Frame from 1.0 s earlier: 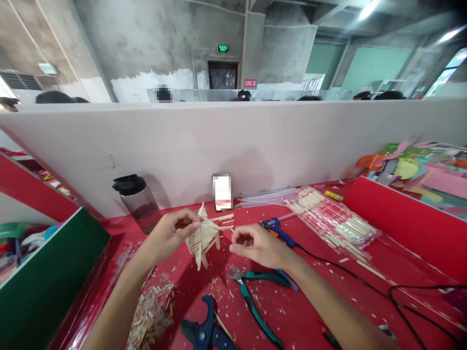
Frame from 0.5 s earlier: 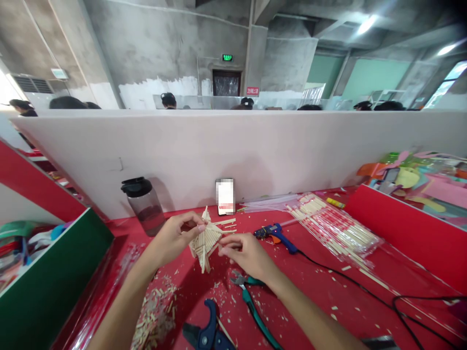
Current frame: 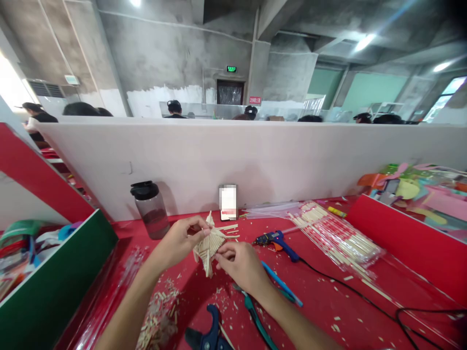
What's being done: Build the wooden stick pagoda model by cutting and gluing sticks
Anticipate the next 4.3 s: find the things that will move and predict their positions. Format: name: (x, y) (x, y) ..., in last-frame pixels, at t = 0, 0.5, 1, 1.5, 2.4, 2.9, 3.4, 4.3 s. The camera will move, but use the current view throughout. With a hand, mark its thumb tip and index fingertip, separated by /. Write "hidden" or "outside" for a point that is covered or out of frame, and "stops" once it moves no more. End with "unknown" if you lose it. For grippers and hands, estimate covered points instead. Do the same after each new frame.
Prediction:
short wooden stick: hidden (241, 246) (241, 246) (223, 233) (215, 241) hidden hidden hidden
right hand: (230, 251)/(229, 256) (246, 314)/(243, 313) (268, 253)/(263, 259) (250, 237)/(242, 232) (237, 245)/(233, 248) (233, 249)/(229, 254) (232, 250)/(228, 254) (238, 249)/(233, 250)

